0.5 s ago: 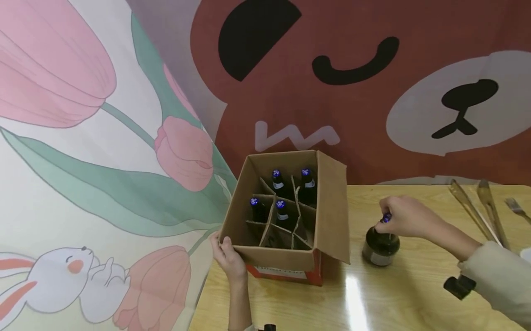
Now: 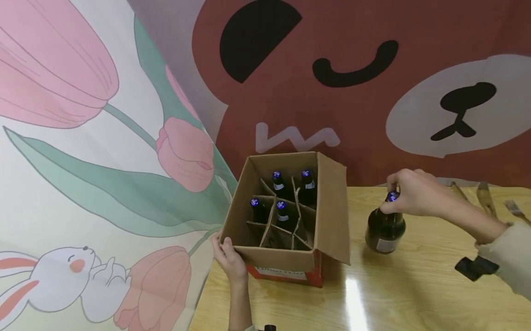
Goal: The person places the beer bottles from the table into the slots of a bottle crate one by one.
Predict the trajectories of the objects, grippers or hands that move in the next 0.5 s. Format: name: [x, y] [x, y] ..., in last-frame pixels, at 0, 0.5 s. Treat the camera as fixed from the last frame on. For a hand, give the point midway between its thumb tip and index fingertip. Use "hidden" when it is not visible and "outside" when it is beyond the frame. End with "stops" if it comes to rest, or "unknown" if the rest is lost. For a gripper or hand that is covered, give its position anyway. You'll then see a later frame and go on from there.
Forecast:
dark beer bottle with blue cap: [386, 227] [379, 189]
right hand: [391, 206] [383, 157]

